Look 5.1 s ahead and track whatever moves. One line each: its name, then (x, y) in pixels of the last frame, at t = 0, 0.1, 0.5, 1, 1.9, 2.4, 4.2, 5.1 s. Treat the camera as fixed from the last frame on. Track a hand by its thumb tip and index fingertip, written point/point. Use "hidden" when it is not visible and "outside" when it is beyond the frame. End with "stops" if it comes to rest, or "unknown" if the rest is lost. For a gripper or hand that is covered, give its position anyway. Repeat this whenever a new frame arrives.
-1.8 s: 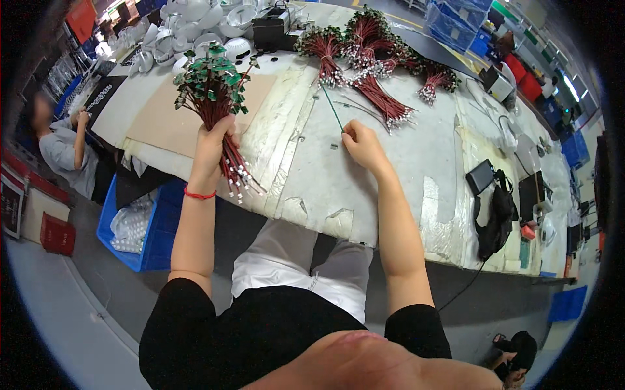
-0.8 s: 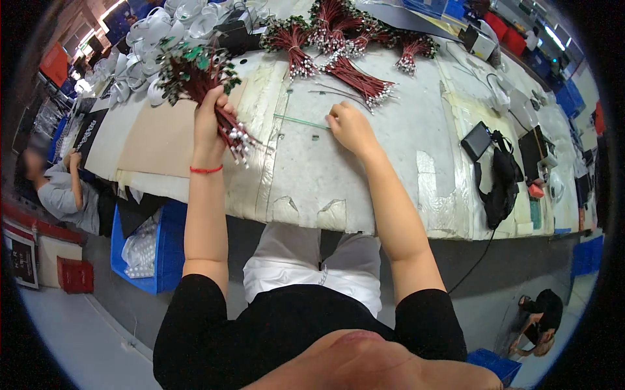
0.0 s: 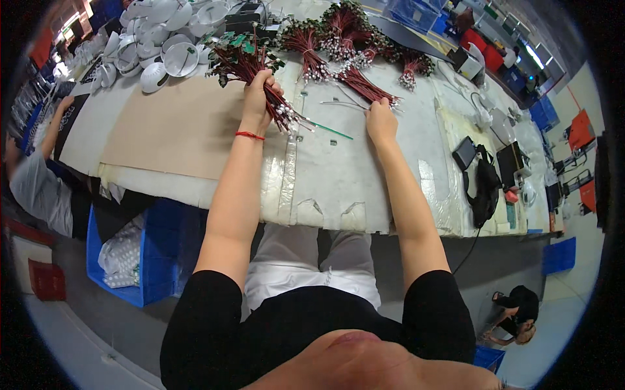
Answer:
bundle of red wires with green circuit boards: (258, 76) (254, 75) (246, 76) (256, 74) (289, 79) (298, 93) (290, 76) (257, 80)
single red and black wire: (347, 103) (348, 104) (373, 74) hidden hidden hidden hidden hidden
left hand: (268, 69)/(266, 80) (267, 68)/(264, 79) (259, 69)/(258, 77) (270, 68)/(268, 78) (301, 81)/(300, 85) (314, 102)/(318, 97) (300, 69)/(307, 79) (263, 63)/(270, 69)
right hand: (370, 111)/(374, 111) (371, 111)/(375, 113) (379, 79)/(382, 82) (366, 91)/(366, 89) (326, 98)/(326, 101) (323, 98)/(320, 103) (339, 101)/(329, 105) (333, 115)/(319, 97)

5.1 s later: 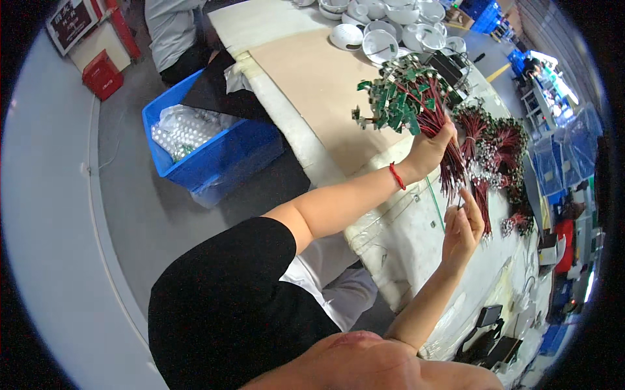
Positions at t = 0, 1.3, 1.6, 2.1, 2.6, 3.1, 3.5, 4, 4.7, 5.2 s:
bundle of red wires with green circuit boards: (436, 130) (407, 120) (407, 115) (443, 155) (455, 200) (451, 178) (453, 199) (452, 173) (458, 178) (460, 179)
rubber band: hidden hidden (421, 143) (478, 194) (477, 224) (478, 205) (484, 225) (472, 213) (454, 205) hidden
left hand: (451, 124)/(451, 132) (417, 101)/(421, 111) (420, 104)/(425, 113) (461, 161)/(458, 167) (465, 215)/(459, 216) (460, 190)/(456, 192) (462, 212)/(458, 212) (460, 184)/(452, 192) (459, 195)/(454, 193) (463, 199)/(454, 202)
right hand: (461, 210)/(462, 187) (429, 198)/(430, 193) (403, 203)/(407, 197) (486, 213)/(511, 194) (497, 210)/(484, 210) (502, 217)/(504, 197) (510, 224)/(496, 219) (499, 245)/(487, 253) (447, 213)/(449, 207) (477, 223)/(452, 208)

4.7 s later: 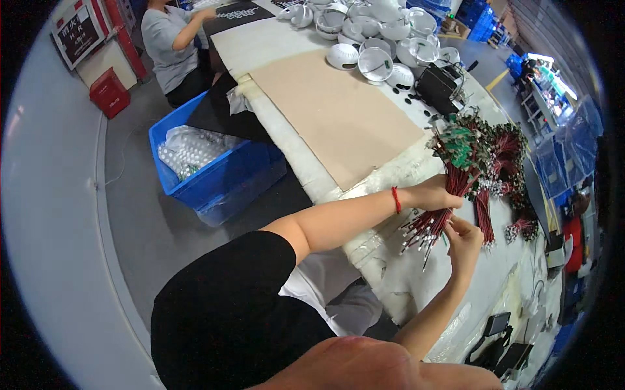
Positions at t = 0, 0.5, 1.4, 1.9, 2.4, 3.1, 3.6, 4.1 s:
bundle of red wires with green circuit boards: (455, 187) (457, 188) (461, 198) (458, 197) (454, 189) (451, 180) (449, 169) (451, 172)
rubber band: (452, 214) hidden hidden (452, 218) (455, 204) (454, 192) (453, 176) hidden
left hand: (457, 204)/(452, 203) (460, 208)/(452, 212) (469, 220)/(467, 223) (466, 214)/(456, 224) (464, 198)/(457, 214) (462, 182)/(458, 200) (460, 168)/(456, 189) (463, 173)/(464, 194)
right hand: (446, 224)/(448, 217) (476, 230)/(451, 218) (462, 229)/(453, 215) (481, 230)/(455, 218) (487, 225)/(451, 207) (480, 216)/(457, 206) (472, 225)/(466, 210) (495, 225)/(483, 196)

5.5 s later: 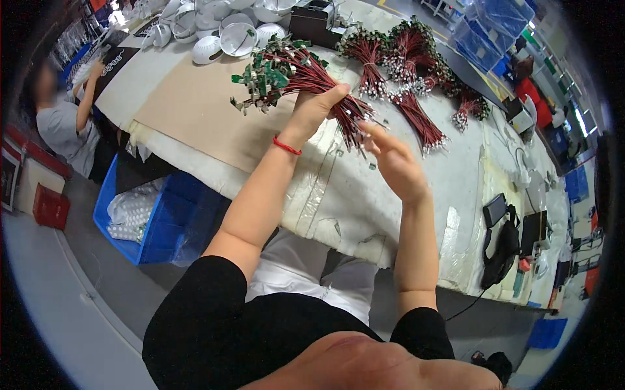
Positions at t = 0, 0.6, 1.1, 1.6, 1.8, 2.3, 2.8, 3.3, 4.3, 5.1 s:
bundle of red wires with green circuit boards: (317, 85) (302, 83) (315, 91) (312, 91) (316, 92) (319, 93) (317, 91) (310, 87) (357, 116) (366, 125)
left hand: (345, 87)/(341, 90) (324, 73)/(327, 79) (341, 83)/(344, 91) (334, 79)/(336, 83) (336, 79)/(340, 81) (336, 80)/(342, 83) (328, 73)/(333, 75) (340, 77)/(338, 75) (376, 117)/(382, 118) (376, 133)/(384, 127)
right hand: (386, 154)/(361, 130) (367, 152)/(372, 145) (390, 144)/(392, 156) (374, 177)/(375, 168) (374, 175)/(375, 166) (379, 165)/(376, 147) (383, 154)/(374, 136) (391, 125)/(393, 118) (395, 126)/(400, 118) (356, 144)/(365, 124)

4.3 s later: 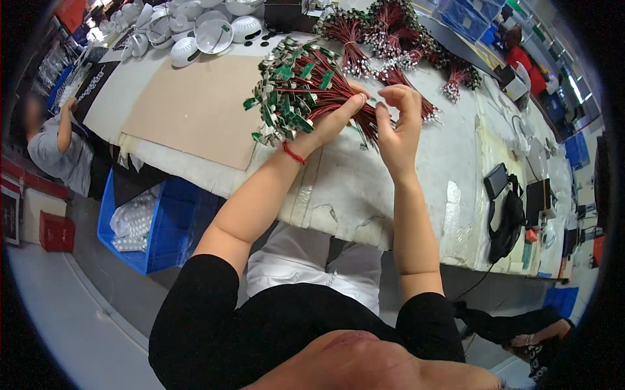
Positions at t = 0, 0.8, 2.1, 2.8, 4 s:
bundle of red wires with green circuit boards: (337, 97) (345, 105) (362, 25) (365, 31) (362, 31)
left hand: (361, 96)/(367, 97) (362, 113)/(371, 105) (332, 94)/(332, 94) stops
right hand: (381, 103)/(385, 95) (344, 126)/(351, 105) (359, 26)/(372, 35) (364, 38)/(382, 30) (405, 104)/(426, 84)

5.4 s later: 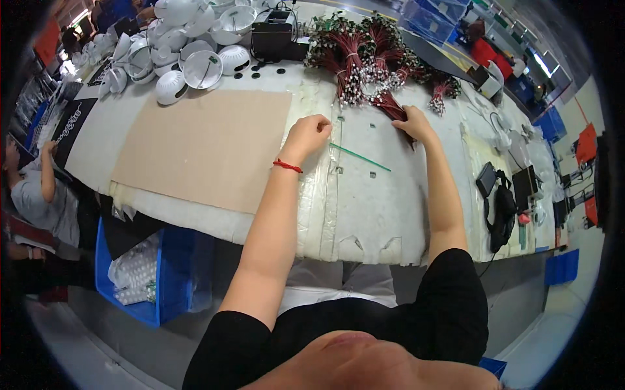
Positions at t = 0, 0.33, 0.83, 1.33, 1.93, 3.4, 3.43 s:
bundle of red wires with white connectors: (398, 117) (396, 118) (401, 115) (413, 122) (432, 130) (366, 169) (366, 169)
left hand: (328, 127)/(326, 126) (327, 128)/(324, 125) (328, 126)/(326, 123) (337, 125)/(334, 123) (332, 127)/(329, 124) (348, 105)/(357, 103) (348, 105)/(357, 103)
right hand: (393, 124)/(404, 115) (389, 124)/(398, 118) (395, 117)/(401, 116) (413, 120)/(416, 112) (429, 130)/(428, 124) (368, 161)/(357, 154) (368, 161)/(357, 154)

